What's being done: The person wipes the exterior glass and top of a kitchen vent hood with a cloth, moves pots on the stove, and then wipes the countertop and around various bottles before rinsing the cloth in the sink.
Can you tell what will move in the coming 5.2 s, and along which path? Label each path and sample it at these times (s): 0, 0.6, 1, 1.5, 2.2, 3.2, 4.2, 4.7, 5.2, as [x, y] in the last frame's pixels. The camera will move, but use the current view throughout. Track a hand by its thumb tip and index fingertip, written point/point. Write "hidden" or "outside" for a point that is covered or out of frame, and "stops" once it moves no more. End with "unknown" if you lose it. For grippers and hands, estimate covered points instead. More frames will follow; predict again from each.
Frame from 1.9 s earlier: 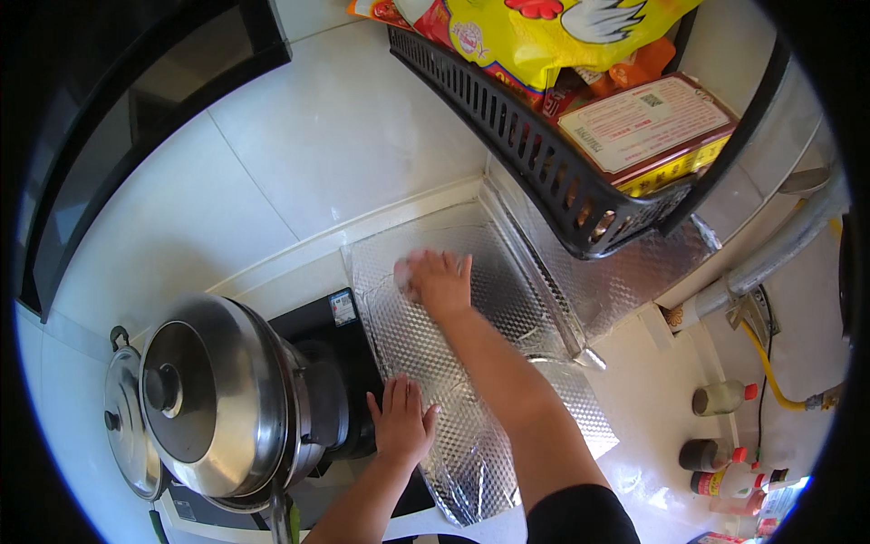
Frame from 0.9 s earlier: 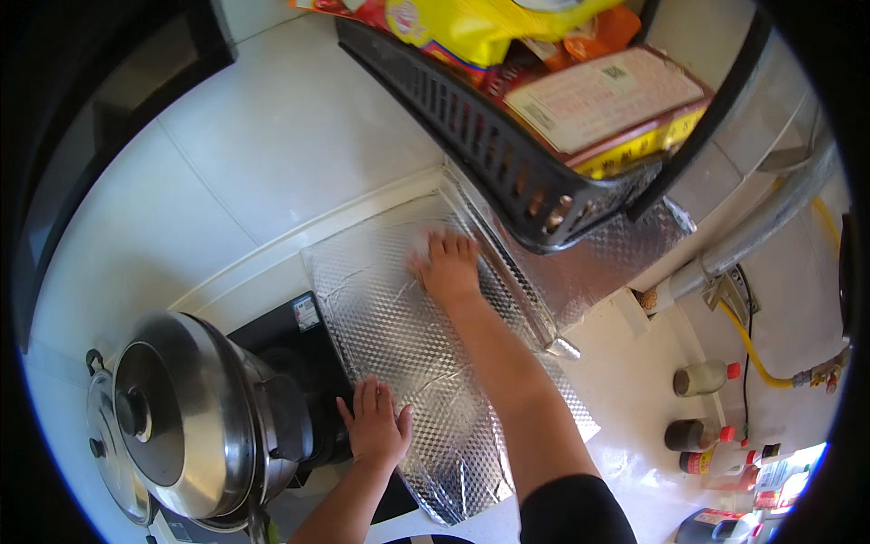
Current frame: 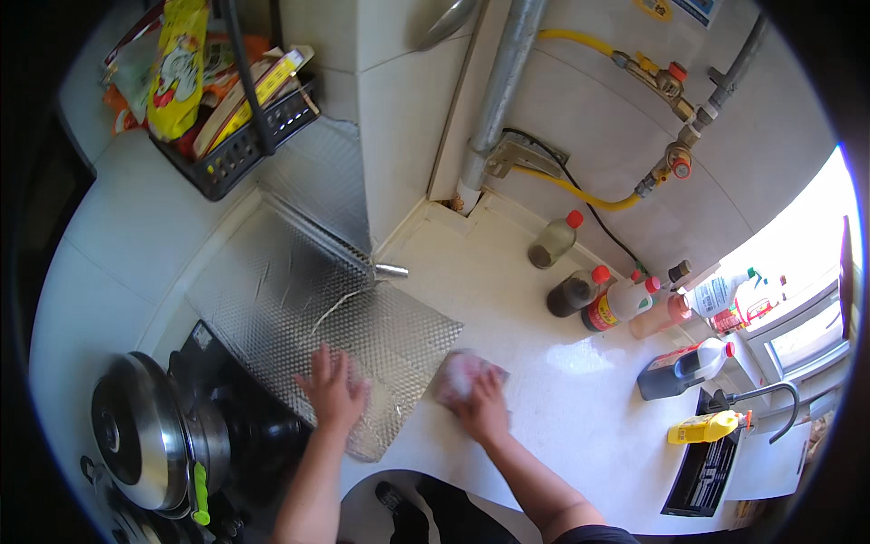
pink-purple cleaning cloth: [466, 377] [452, 275] [593, 367] [496, 442] [572, 398] [546, 326] [560, 314] [552, 361] [559, 378]
small dark sauce bottle with red cap: [575, 292] [575, 292] [575, 292] [575, 292] [574, 293] [525, 284] [538, 280] [544, 277] [544, 277]
left hand: [362, 385]/[339, 360] [380, 401]/[350, 370] [389, 398]/[372, 367] [473, 414]/[467, 381] [569, 318]/[546, 281] [516, 310]/[498, 272] [526, 308]/[500, 272] [526, 341]/[527, 326] [549, 349]/[545, 329]
right hand: [461, 394]/[473, 364] [440, 294]/[452, 269] [577, 377]/[604, 358] [500, 457]/[504, 431] [567, 418]/[573, 394] [536, 334]/[540, 308] [553, 317]/[561, 295] [538, 363]/[531, 345] [546, 377]/[540, 363]

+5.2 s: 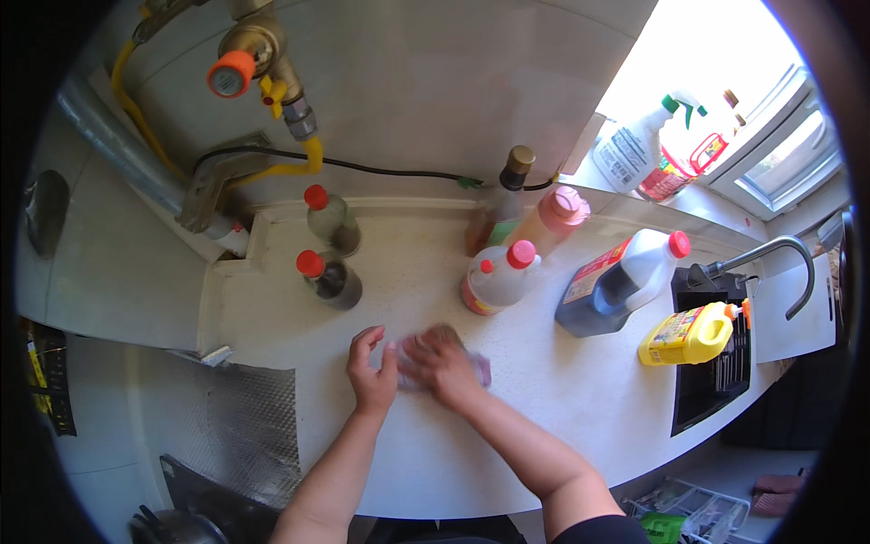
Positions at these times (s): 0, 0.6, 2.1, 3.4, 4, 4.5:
pink-purple cleaning cloth: [438, 364] [506, 330] [479, 263] [502, 266] [520, 374] [520, 374]
small translucent jug with red cap: [498, 279] [466, 283] [406, 237] [406, 237] [406, 237] [414, 234]
glass bottle with gold cap and green label: [498, 208] [498, 208] [454, 276] [454, 277] [520, 239] [517, 237]
left hand: [398, 346]/[382, 326] [476, 309]/[441, 277] [472, 304]/[428, 270] [473, 314]/[430, 280] [514, 277]/[483, 243] [439, 262]/[390, 242]
right hand: [423, 369]/[405, 359] [500, 338]/[494, 307] [492, 276]/[486, 248] [498, 279]/[487, 260] [509, 295]/[526, 270] [478, 297]/[495, 289]

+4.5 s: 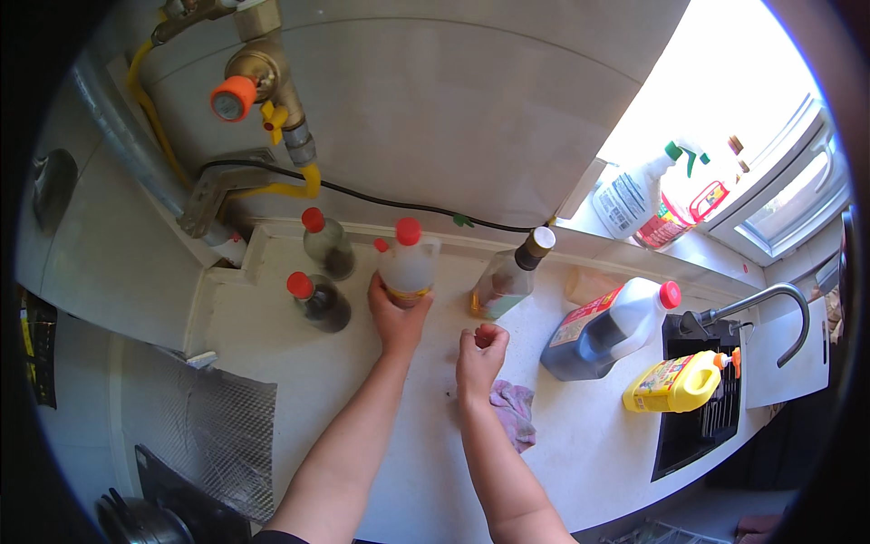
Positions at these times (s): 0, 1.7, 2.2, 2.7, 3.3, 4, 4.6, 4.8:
pink-purple cleaning cloth: [511, 413] [511, 413] [511, 413] [511, 413] [531, 413] [688, 342] [688, 342] [665, 330]
small dark sauce bottle with red cap: [319, 302] [380, 267] stops
small translucent jug with red cap: [406, 265] [456, 259] stops
pink lidded water bottle: [590, 286] [590, 286] [590, 286] [590, 286] [590, 286] [615, 300] [554, 276] [542, 273]
large jug of dark sauce: [608, 330] [608, 330] [607, 327] [580, 336] [443, 358] stops
left hand: [430, 294]/[384, 269] [395, 313]/[374, 296] [592, 368]/[582, 336] [539, 352]/[523, 337] [372, 372]/[348, 358] [592, 316]/[606, 282] [551, 303]/[523, 273] [537, 301]/[499, 271]
right hand: [466, 332]/[484, 325] [438, 357]/[459, 334] [563, 364]/[589, 354] [579, 356]/[586, 329] [485, 411]/[482, 398] [592, 337]/[589, 332] [545, 309]/[557, 277] [538, 327]/[546, 303]

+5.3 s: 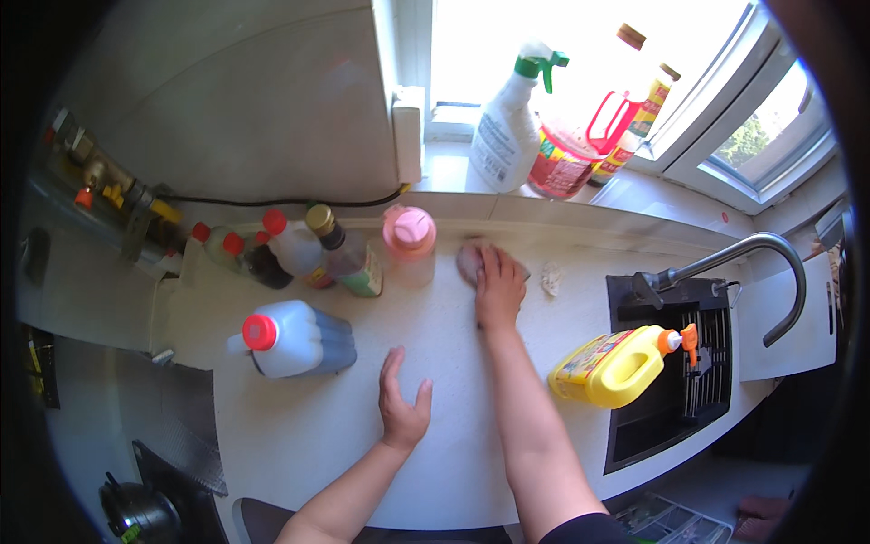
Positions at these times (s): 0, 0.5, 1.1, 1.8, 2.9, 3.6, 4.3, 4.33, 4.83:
pink-purple cleaning cloth: [481, 262] [368, 387] [306, 399] [187, 446] [172, 473] [197, 515] [217, 516] [219, 509] [416, 517]
large jug of dark sauce: [296, 340] [296, 340] [287, 306] stops
left hand: [425, 381]/[397, 351] [318, 393]/[269, 378] [301, 337]/[258, 293] [275, 465]/[260, 453] [247, 480]/[239, 466] [259, 513]/[254, 501] [298, 486]/[279, 464] [295, 486]/[277, 465] [346, 488]/[326, 459]
right hand: [478, 276]/[482, 255] [413, 390]/[403, 367] [378, 374]/[366, 350] [282, 417]/[260, 410] [235, 446]/[220, 442] [248, 484]/[228, 472] [271, 451]/[257, 437] [270, 447]/[257, 433] [455, 430]/[465, 417]

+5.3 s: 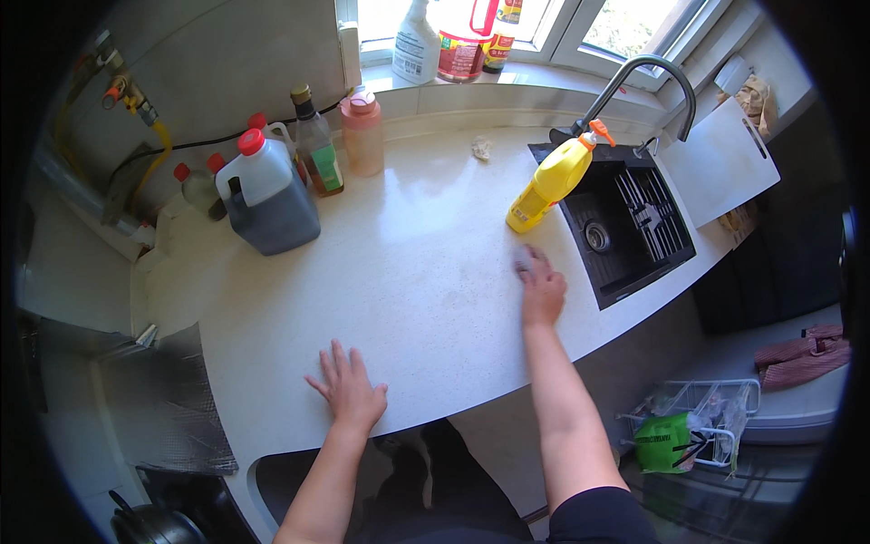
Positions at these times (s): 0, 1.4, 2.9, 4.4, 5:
pink-purple cleaning cloth: [527, 261] [511, 298] [568, 247] [477, 229] [474, 251]
yellow dish soap pump jug: [551, 182] [551, 182] [547, 178] [388, 174] [394, 176]
left hand: [386, 386]/[350, 351] [378, 329]/[382, 310] [528, 222]/[497, 200] [375, 227]/[344, 206] [444, 258]/[433, 247]
right hand: [518, 273]/[527, 262] [505, 308]/[509, 293] [563, 254]/[575, 224] [469, 247]/[461, 225] [452, 271]/[444, 250]

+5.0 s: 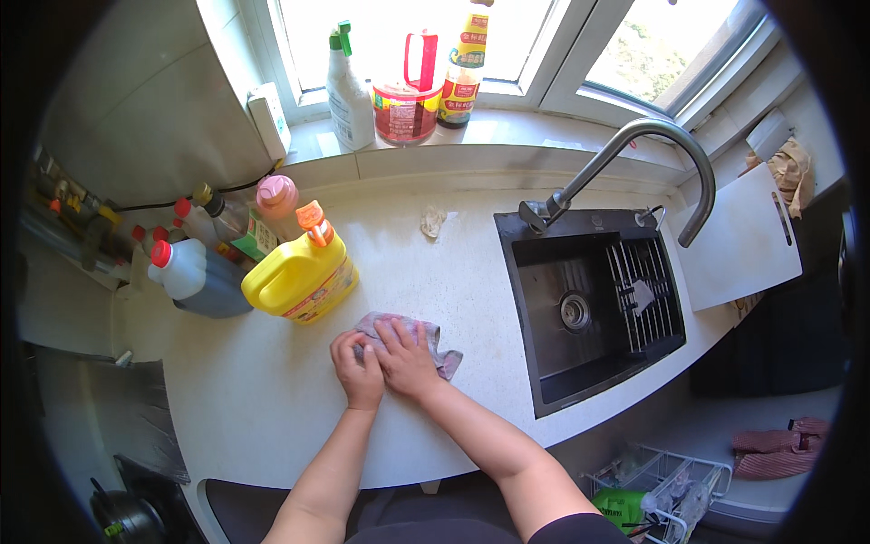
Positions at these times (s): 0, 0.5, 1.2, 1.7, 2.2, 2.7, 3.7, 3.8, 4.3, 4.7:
pink-purple cleaning cloth: [405, 340] [471, 268] [488, 205] [512, 343] [445, 228] [464, 394] [520, 392] [498, 428] [647, 357] [553, 386]
left hand: [368, 348]/[357, 336] [423, 286]/[426, 265] [446, 283]/[436, 262] [447, 345]/[444, 323] [422, 379]/[413, 359] [402, 408]/[392, 392] [463, 433]/[453, 417] [464, 433]/[456, 417] [473, 432]/[466, 415] [527, 390]/[522, 372]
right hand: [379, 357]/[372, 336] [455, 290]/[453, 266] [480, 222]/[489, 200] [516, 362]/[511, 343] [451, 253]/[438, 230] [464, 407]/[446, 406] [528, 408]/[522, 395] [501, 437]/[491, 427] [641, 369]/[646, 355] [560, 394]/[554, 379]

